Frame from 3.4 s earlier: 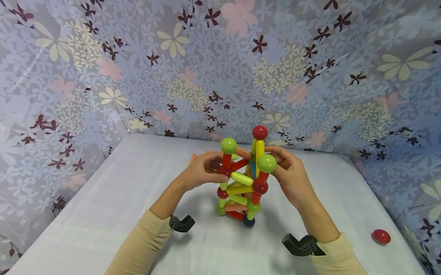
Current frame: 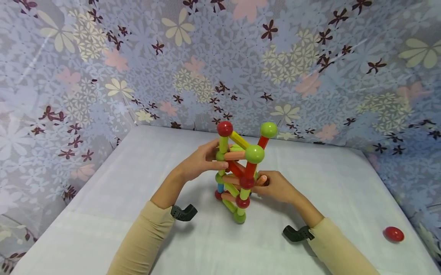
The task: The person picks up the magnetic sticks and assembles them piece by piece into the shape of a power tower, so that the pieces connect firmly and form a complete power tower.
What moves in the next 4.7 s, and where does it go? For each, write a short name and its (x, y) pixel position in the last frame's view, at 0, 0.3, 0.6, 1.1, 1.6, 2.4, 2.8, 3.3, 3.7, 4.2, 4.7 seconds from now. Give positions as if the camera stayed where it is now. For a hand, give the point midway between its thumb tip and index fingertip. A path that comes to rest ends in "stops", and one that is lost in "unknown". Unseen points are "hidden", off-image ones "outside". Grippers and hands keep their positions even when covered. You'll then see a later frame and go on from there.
long salmon magnetic stick: (260, 181) (270, 166) (283, 146) (268, 144) (264, 145) stops
short lime magnetic stick: (192, 167) (192, 167) (192, 167) (192, 167) (192, 167) (192, 167) (195, 164) (198, 156) (223, 117) (250, 122) (248, 126)
left hand: (236, 153) (238, 158) (240, 159) (240, 158) (240, 159) (221, 157) (202, 164) (209, 154) (229, 113) (262, 123) (259, 127)
right hand: (258, 187) (262, 175) (281, 149) (269, 157) (271, 152) (263, 149) (261, 153) stops

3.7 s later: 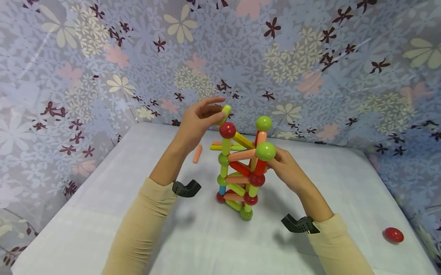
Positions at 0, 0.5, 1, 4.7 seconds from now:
short lime magnetic stick: (224, 115) (251, 121) (249, 125) (242, 126)
left hand: (230, 111) (263, 121) (260, 126) (240, 140)

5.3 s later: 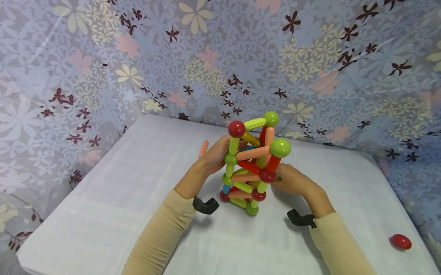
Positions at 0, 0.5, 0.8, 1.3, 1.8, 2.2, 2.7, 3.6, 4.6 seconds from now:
long salmon magnetic stick: (268, 142) (268, 142) (268, 142) (268, 142) (268, 142) (268, 142) (256, 138) hidden hidden
short lime magnetic stick: (254, 123) (254, 123) (254, 123) (254, 123) (254, 123) (254, 123) (244, 129) (258, 141) (257, 141)
short lime magnetic stick: hidden (287, 143) (286, 129) (276, 133) (275, 132) (274, 131) (262, 123) (257, 125) (257, 126)
short lime magnetic stick: hidden hidden hidden hidden hidden hidden (271, 169) hidden (285, 136)
left hand: (250, 138) (246, 134) (247, 133) (249, 130) (250, 133) (250, 134) (245, 130) (248, 156) (248, 156)
right hand: (271, 177) (289, 140) (295, 122) (283, 125) (284, 145) stops

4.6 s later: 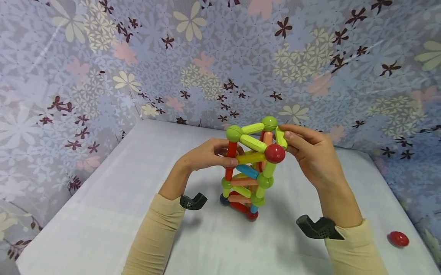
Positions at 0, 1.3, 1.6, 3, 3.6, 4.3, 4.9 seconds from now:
short lime magnetic stick: (280, 138) (271, 136) (271, 136) (268, 128) stops
long yellow magnetic stick: hidden hidden hidden hidden (276, 103) (266, 99) (269, 101)
left hand: (245, 158) (244, 159) (244, 159) (243, 161) (244, 161) (243, 160) (242, 137)
right hand: (287, 132) (279, 149) (278, 160) (269, 146) (282, 103) (275, 105) (275, 159)

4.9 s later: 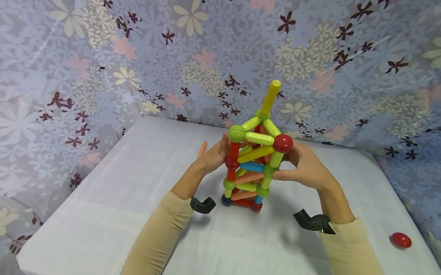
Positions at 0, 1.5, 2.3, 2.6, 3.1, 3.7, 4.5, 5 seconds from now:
magnetic stick-and-ball tower: (252, 165) (243, 166) (243, 165) (243, 165) (243, 165) (243, 166) (250, 160) (251, 160)
short lime magnetic stick: (260, 138) (250, 122) (250, 122) (250, 122) (250, 122) (249, 122) (259, 120) (260, 120)
short lime magnetic stick: (251, 124) (246, 137) (247, 136) (247, 136) (247, 136) (246, 136) (245, 127) (244, 127)
long yellow magnetic stick: (271, 98) (246, 102) (246, 101) (246, 101) (246, 101) (246, 101) (254, 95) (254, 95)
long salmon magnetic stick: hidden hidden (283, 94) (269, 96) (266, 97) (265, 97) (276, 99) (276, 99)
left hand: (243, 135) (239, 151) (240, 150) (240, 151) (240, 151) (233, 158) (217, 154) (216, 154)
right hand: (276, 157) (272, 156) (287, 99) (273, 101) (273, 106) (258, 149) (264, 151) (266, 148)

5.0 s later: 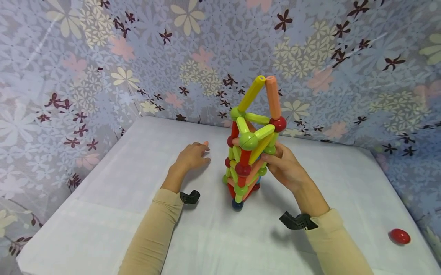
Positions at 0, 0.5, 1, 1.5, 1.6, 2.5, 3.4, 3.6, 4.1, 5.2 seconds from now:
short lime magnetic stick: (243, 126) (243, 126) (243, 126) (243, 126) (243, 126) (243, 116) (248, 113) stops
short lime magnetic stick: (264, 131) (264, 131) (264, 131) (264, 131) (264, 132) (257, 128) stops
long yellow magnetic stick: (252, 94) (252, 94) (252, 94) (252, 94) (251, 94) (257, 89) (265, 89) stops
long salmon magnetic stick: (205, 144) (205, 144) (205, 144) (205, 144) hidden hidden (207, 147) (205, 149) (216, 122) (251, 93)
left hand: (215, 154) (214, 155) (214, 155) (231, 141) (237, 142) (237, 142) (215, 150) (213, 152) (223, 114) (250, 103)
right hand: (264, 147) (266, 149) (264, 149) (263, 150) (262, 150) (264, 156) (268, 159) (268, 159) (268, 159) (285, 152)

